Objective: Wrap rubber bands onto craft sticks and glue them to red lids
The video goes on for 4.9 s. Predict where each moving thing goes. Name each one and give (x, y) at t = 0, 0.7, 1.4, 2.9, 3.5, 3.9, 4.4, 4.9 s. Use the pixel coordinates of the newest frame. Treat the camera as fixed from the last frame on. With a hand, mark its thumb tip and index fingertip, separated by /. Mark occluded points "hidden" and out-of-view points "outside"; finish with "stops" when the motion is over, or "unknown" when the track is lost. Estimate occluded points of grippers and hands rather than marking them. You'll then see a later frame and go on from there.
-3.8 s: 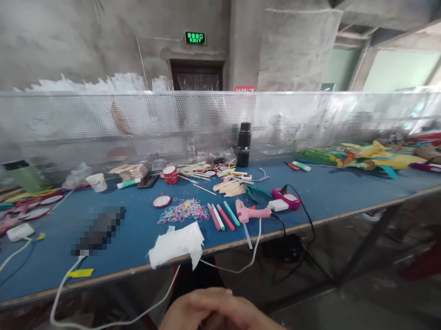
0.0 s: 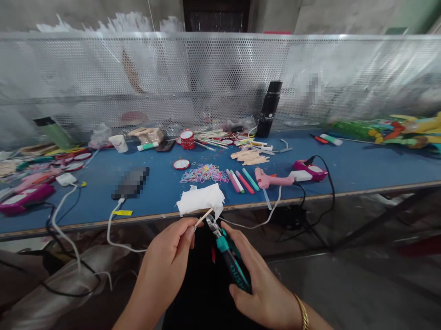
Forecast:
teal-handled cutting pliers: (226, 249) (225, 248) (226, 242) (229, 240) (230, 247) (229, 245) (227, 223) (228, 217)
thin wooden stick: (203, 218) (206, 224) (208, 220) (210, 218) (214, 220) (212, 217) (210, 204) (210, 196)
left hand: (193, 226)/(199, 231) (198, 228)/(205, 229) (204, 221)/(208, 227) (206, 219)/(209, 225) (205, 221)/(210, 227) (202, 218)/(208, 222) (204, 203)/(206, 210) (206, 195)/(208, 204)
right hand: (236, 288)/(223, 226) (233, 284)/(213, 227) (231, 268)/(215, 227) (230, 264)/(221, 224) (234, 270)/(223, 228) (229, 269)/(218, 227) (226, 243)/(218, 212) (227, 238)/(221, 208)

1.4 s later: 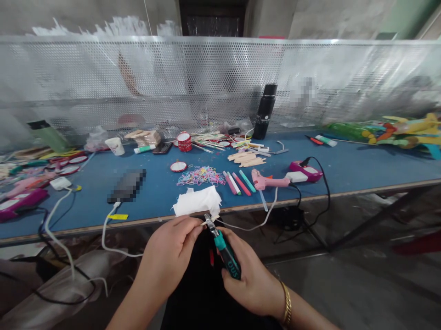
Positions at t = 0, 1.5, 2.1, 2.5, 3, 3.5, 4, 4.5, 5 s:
teal-handled cutting pliers: (223, 246) (225, 243) (227, 250) (225, 248) (223, 227) (224, 220) (255, 164) (261, 161) (270, 164)
thin wooden stick: (205, 223) (207, 221) (211, 224) (209, 221) (207, 207) (207, 199) (195, 178) (202, 186) (209, 200)
left hand: (199, 225)/(203, 231) (202, 222)/(205, 229) (200, 225)/(206, 231) (198, 222)/(204, 226) (200, 206)/(202, 213) (201, 198)/(203, 207) (189, 180)/(190, 187) (195, 187)/(198, 192) (202, 197)/(207, 202)
right hand: (227, 272)/(211, 230) (226, 268)/(216, 227) (231, 275)/(219, 231) (225, 273)/(214, 231) (222, 247)/(214, 216) (223, 241)/(217, 211) (251, 181)/(253, 158) (255, 156)/(257, 151) (215, 201)/(217, 203)

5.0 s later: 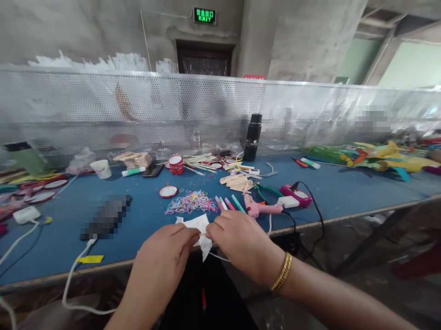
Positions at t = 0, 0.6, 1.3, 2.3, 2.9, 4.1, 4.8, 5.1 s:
thin wooden stick: (202, 234) (207, 184) (202, 178) stops
short wooden stick piece: hidden (233, 231) (221, 210) (208, 230) (211, 251) (195, 237) stops
pink hot glue gun: (259, 208) (259, 208) (259, 208) (259, 208) (259, 208) (258, 197) (251, 263) (244, 265)
left hand: (194, 234)/(199, 238) (206, 183)/(207, 185) (222, 221)/(223, 208) (206, 230)/(210, 220) (212, 254)/(214, 243) (193, 241)/(194, 231) stops
right hand: (209, 238)/(210, 239) (233, 228)/(228, 232) (219, 211)/(223, 214) (211, 225)/(207, 233) (212, 246)/(215, 256) (269, 202)/(261, 192) (246, 280)/(226, 278) (245, 278)/(227, 290)

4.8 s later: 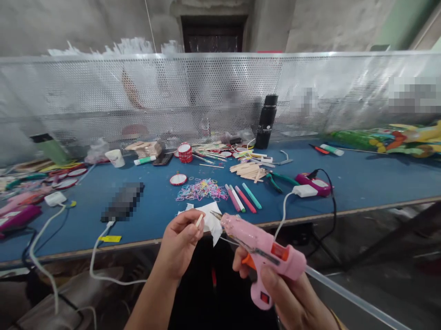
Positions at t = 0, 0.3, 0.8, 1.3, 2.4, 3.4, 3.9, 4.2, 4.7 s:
pink hot glue gun: (263, 250) (256, 251) (253, 253) (252, 251) (254, 249) (252, 253) (252, 251) (252, 250) (249, 252)
right hand: (258, 266)/(237, 263) (256, 264)/(237, 274) (256, 262)/(239, 284) (254, 260)/(240, 281) (253, 257)/(243, 279) (250, 264)/(241, 276) (250, 259)/(241, 275) (249, 258)/(241, 274) (249, 264)/(235, 261)

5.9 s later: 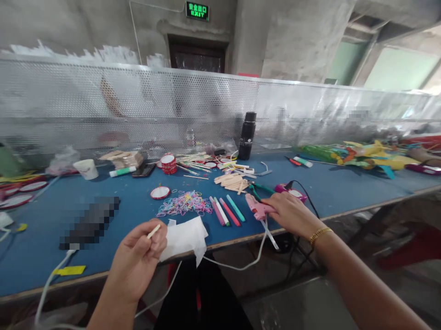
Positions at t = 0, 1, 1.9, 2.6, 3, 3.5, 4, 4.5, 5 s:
red lid with striped craft stick: (161, 192) (161, 192) (161, 192) (161, 192) (159, 194) (174, 326) outside outside outside
short wooden stick piece: (154, 232) (108, 237) (80, 262) (103, 258) (80, 266) (125, 288) (146, 294) stops
left hand: (151, 233)/(161, 229) (106, 240)/(115, 244) (74, 268)/(92, 249) (92, 267)/(112, 268) (67, 275)/(89, 280) (113, 303)/(135, 280) (141, 306)/(154, 297) stops
right hand: (269, 209)/(262, 202) (189, 189)/(191, 183) (145, 196)/(155, 186) (156, 195)/(168, 188) (153, 195)/(164, 190) outside/(175, 290) outside/(184, 322) outside/(180, 321) outside/(175, 324)

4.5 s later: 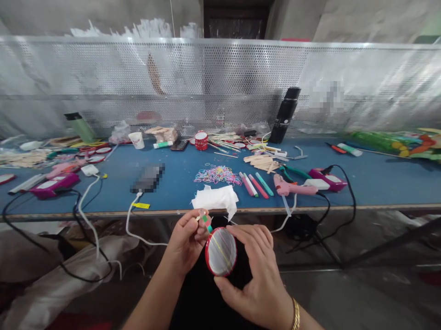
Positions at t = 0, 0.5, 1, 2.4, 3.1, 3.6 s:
red lid with striped craft stick: (221, 251) (219, 252) (216, 253) (221, 246) (227, 236) (229, 237)
left hand: (199, 220)/(203, 223) (199, 220)/(203, 224) (197, 221)/(202, 224) (206, 212)/(205, 217) (203, 212)/(203, 203) (202, 215)/(207, 206)
right hand: (220, 269)/(226, 233) (218, 269)/(222, 234) (217, 269)/(221, 235) (218, 251)/(227, 233) (221, 246)/(233, 223) (222, 247)/(234, 224)

